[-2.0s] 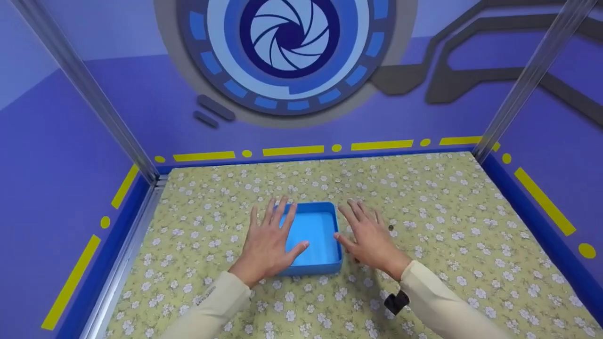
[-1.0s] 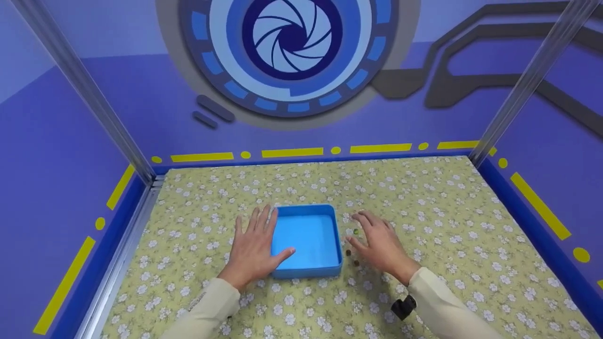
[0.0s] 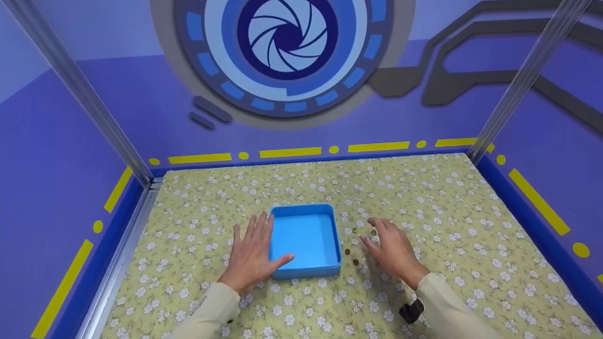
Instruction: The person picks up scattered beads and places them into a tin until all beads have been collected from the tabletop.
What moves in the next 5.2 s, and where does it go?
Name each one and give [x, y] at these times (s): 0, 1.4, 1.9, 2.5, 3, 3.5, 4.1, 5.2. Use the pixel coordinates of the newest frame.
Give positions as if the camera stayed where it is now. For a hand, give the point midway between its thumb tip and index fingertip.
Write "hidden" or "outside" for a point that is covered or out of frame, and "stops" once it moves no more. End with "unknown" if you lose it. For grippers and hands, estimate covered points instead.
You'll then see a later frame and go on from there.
right hand: [367, 231] [373, 241] [375, 242] [377, 245] [377, 250] [378, 255] [380, 262] [379, 263]

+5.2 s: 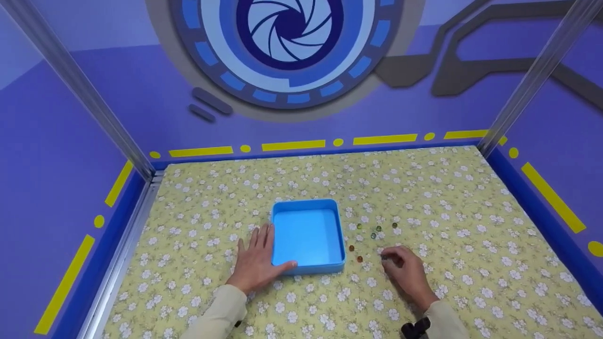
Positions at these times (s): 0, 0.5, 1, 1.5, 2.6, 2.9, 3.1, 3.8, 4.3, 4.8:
blue glass bead: [384, 257] [384, 254] [383, 253] [379, 251] [373, 249] [372, 248] stops
right hand: [384, 260] [384, 258] [383, 256] [380, 253] [374, 249] stops

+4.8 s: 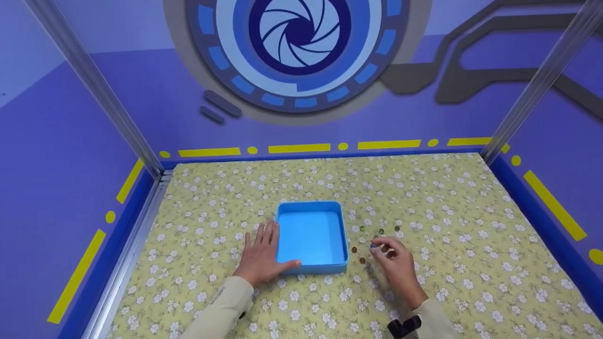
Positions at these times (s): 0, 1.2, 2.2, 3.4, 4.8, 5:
blue glass bead: [373, 245] [359, 240] [346, 230] [340, 229] [333, 221] [332, 220]
right hand: [374, 249] [360, 242] [347, 233] [342, 231] [334, 222] [334, 223]

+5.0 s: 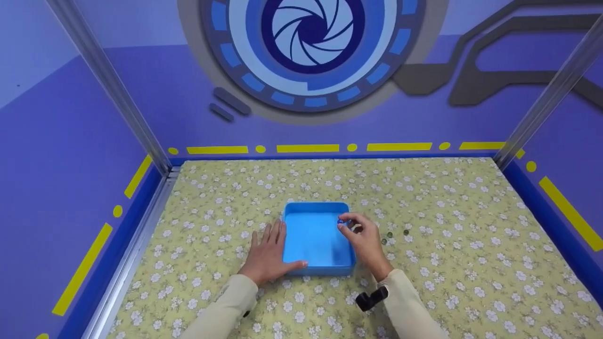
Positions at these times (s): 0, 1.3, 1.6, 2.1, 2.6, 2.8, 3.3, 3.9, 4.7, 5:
blue glass bead: [340, 221] [328, 224] [324, 224] [319, 225] [315, 226] [315, 226] [314, 226] [308, 239] stops
right hand: [342, 224] [327, 226] [324, 227] [320, 229] [317, 229] [316, 229] [316, 229] [316, 229] [323, 228] [326, 227]

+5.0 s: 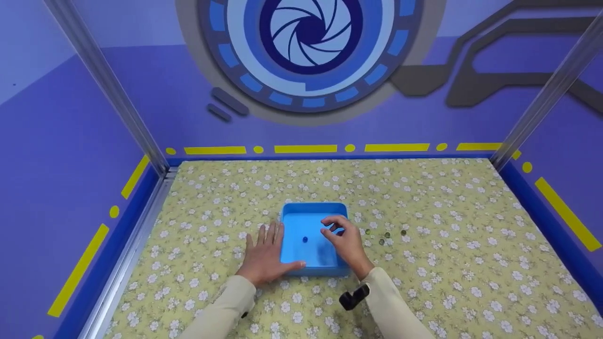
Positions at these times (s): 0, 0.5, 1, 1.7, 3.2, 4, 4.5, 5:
right hand: [323, 228] [329, 227] [333, 226] [338, 227] [348, 227] [354, 228] [358, 232] [360, 235]

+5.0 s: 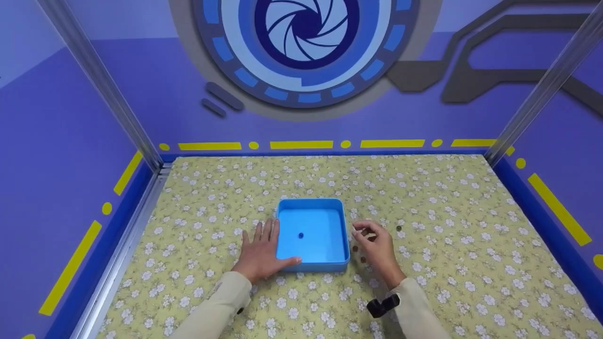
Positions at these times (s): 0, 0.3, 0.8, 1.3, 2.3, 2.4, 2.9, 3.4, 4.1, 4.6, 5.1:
right hand: [356, 231] [358, 233] [360, 235] [361, 239] [365, 247] [366, 248] [367, 251] [365, 256] stops

